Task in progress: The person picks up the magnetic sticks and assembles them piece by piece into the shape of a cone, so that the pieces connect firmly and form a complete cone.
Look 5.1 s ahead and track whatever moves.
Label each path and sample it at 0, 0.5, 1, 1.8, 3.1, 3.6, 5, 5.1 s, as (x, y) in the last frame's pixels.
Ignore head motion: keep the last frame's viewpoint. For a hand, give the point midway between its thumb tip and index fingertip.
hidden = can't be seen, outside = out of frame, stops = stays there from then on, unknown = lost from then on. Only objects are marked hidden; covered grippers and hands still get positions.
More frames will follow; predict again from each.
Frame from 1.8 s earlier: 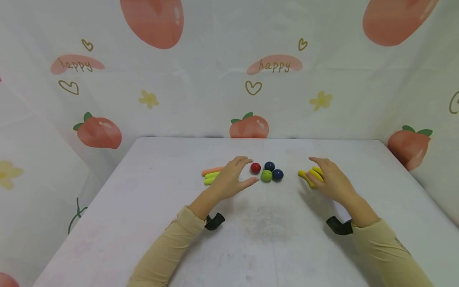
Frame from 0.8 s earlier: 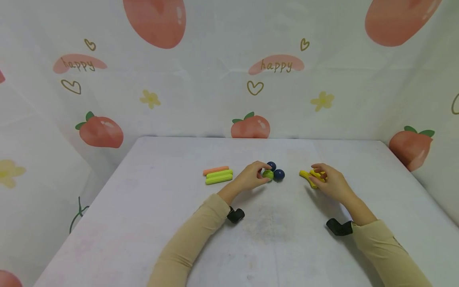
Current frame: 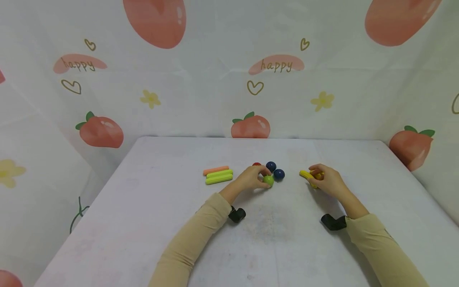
green magnetic ball: (268, 181) (267, 188) (264, 192) (261, 197) (267, 195) (273, 196) (272, 202) (271, 202)
curved yellow magnetic stick: (308, 177) (306, 179) (295, 188) (276, 194) (267, 214) (267, 210) (257, 210) (257, 210)
left hand: (269, 182) (266, 189) (263, 193) (260, 198) (265, 195) (258, 215) (247, 210) (247, 210)
right hand: (309, 175) (307, 179) (296, 189) (276, 195) (265, 197) (272, 197) (316, 174) (317, 173)

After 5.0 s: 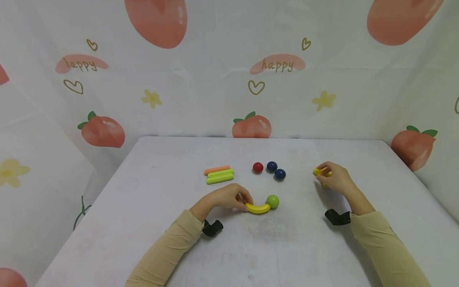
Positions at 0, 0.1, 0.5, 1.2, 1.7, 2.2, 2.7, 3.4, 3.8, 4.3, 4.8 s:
green magnetic ball: (273, 202) (272, 202) (273, 202) (274, 204) (276, 208) (277, 210) (279, 210) (285, 208) (287, 204) stops
curved yellow magnetic stick: (258, 210) (258, 210) (258, 210) (259, 211) (260, 213) (261, 214) (262, 214) (274, 218) (279, 220) stops
curved yellow magnetic stick: (321, 176) (320, 176) (319, 178) (313, 183) (295, 190) (287, 192) (283, 193) (277, 192) (274, 191) stops
left hand: (247, 210) (247, 209) (248, 210) (250, 213) (250, 212) (252, 213) (254, 214) (263, 221) (269, 224) (270, 218) (257, 180)
right hand: (318, 174) (318, 173) (319, 178) (308, 183) (291, 189) (283, 191) (279, 191) (276, 195) (275, 193) (274, 192) (276, 198)

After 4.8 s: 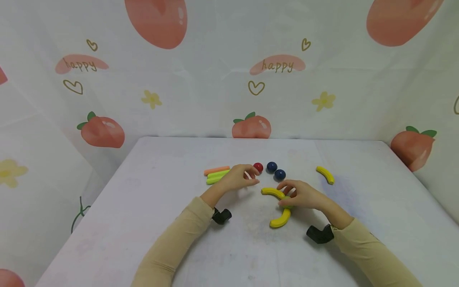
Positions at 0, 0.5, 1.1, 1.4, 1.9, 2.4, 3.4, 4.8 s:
green magnetic ball: (288, 203) (288, 203) (288, 203) (288, 203) (288, 203) (287, 203) (285, 208) (256, 216)
red magnetic ball: (258, 168) (258, 168) (256, 172) (254, 176) (254, 188) (256, 192) (258, 189) (274, 194)
curved yellow magnetic stick: (282, 221) (282, 221) (282, 221) (282, 221) (282, 221) (282, 221) (274, 224) (243, 207)
curved yellow magnetic stick: (273, 192) (273, 192) (273, 192) (273, 192) (273, 192) (273, 192) (273, 194) (272, 211)
left hand: (257, 181) (258, 168) (258, 172) (256, 176) (255, 189) (257, 193) (259, 190) (266, 190)

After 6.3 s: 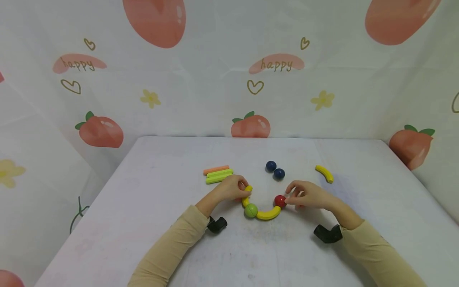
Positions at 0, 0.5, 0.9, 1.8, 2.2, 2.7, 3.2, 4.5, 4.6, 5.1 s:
green magnetic ball: (251, 210) (251, 212) (251, 212) (251, 212) (251, 212) (251, 212) (251, 212) (250, 213) (251, 213) (265, 217)
curved yellow magnetic stick: (246, 197) (246, 197) (246, 197) (246, 198) (246, 198) (246, 197) (246, 198) (246, 199) (246, 199) (253, 205)
curved yellow magnetic stick: (269, 215) (269, 217) (269, 217) (269, 217) (269, 217) (269, 217) (269, 217) (269, 218) (269, 218) (283, 214)
curved yellow magnetic stick: (326, 173) (325, 172) (325, 172) (314, 176) (302, 181) (293, 185) (289, 187) (278, 189) (278, 188) (274, 187)
right hand: (285, 199) (311, 173) (325, 170) (312, 177) (299, 182) (290, 186) (285, 187) (271, 195) (271, 194) (277, 195)

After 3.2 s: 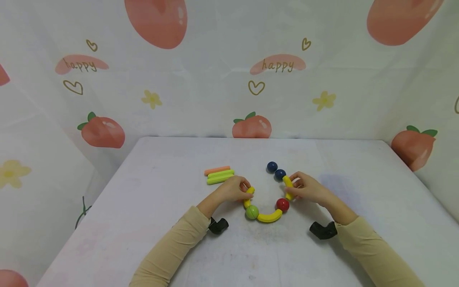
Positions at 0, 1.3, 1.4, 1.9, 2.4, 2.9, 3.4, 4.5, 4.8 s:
green magnetic ball: (252, 213) (251, 214) (252, 214) (266, 218) (279, 220) (283, 221) stops
red magnetic ball: (283, 205) (283, 205) (283, 205) (288, 197) (290, 194) stops
curved yellow magnetic stick: (247, 199) (247, 199) (247, 199) (254, 206) (262, 214) (265, 217) stops
curved yellow magnetic stick: (270, 218) (270, 218) (270, 218) (284, 215) (293, 212) stops
curved yellow magnetic stick: (290, 187) (279, 190) (279, 189) (275, 188) stops
left hand: (250, 194) (251, 195) (251, 195) (253, 199) (256, 206) (257, 210) (262, 186) (279, 178) (275, 178)
right hand: (286, 187) (273, 195) (273, 195) (278, 195) (281, 194) stops

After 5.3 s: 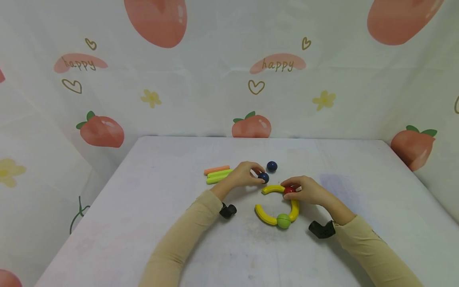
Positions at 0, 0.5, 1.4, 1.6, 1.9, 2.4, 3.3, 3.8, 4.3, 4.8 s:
green magnetic ball: (283, 221) (283, 221) (283, 221) (283, 221) (283, 222) (273, 217) (263, 210) stops
red magnetic ball: (289, 192) (289, 192) (289, 191) (289, 190) (289, 190) (285, 190) (282, 189) stops
dark blue magnetic ball: (263, 178) (257, 190) (258, 197) (259, 196) (260, 196) (255, 191) (253, 182) stops
curved yellow magnetic stick: (265, 217) (265, 217) (265, 217) (264, 216) (264, 216) (256, 208) (251, 201) (250, 197) stops
curved yellow magnetic stick: (295, 210) (295, 210) (294, 211) (295, 211) (294, 211) (287, 210) (278, 206) stops
curved yellow magnetic stick: (273, 188) (273, 188) (273, 188) (273, 188) (272, 189) (269, 186) (268, 181) stops
left hand: (263, 179) (256, 191) (257, 198) (258, 197) (258, 197) (254, 191) (251, 186) (251, 183) (240, 174) (224, 175)

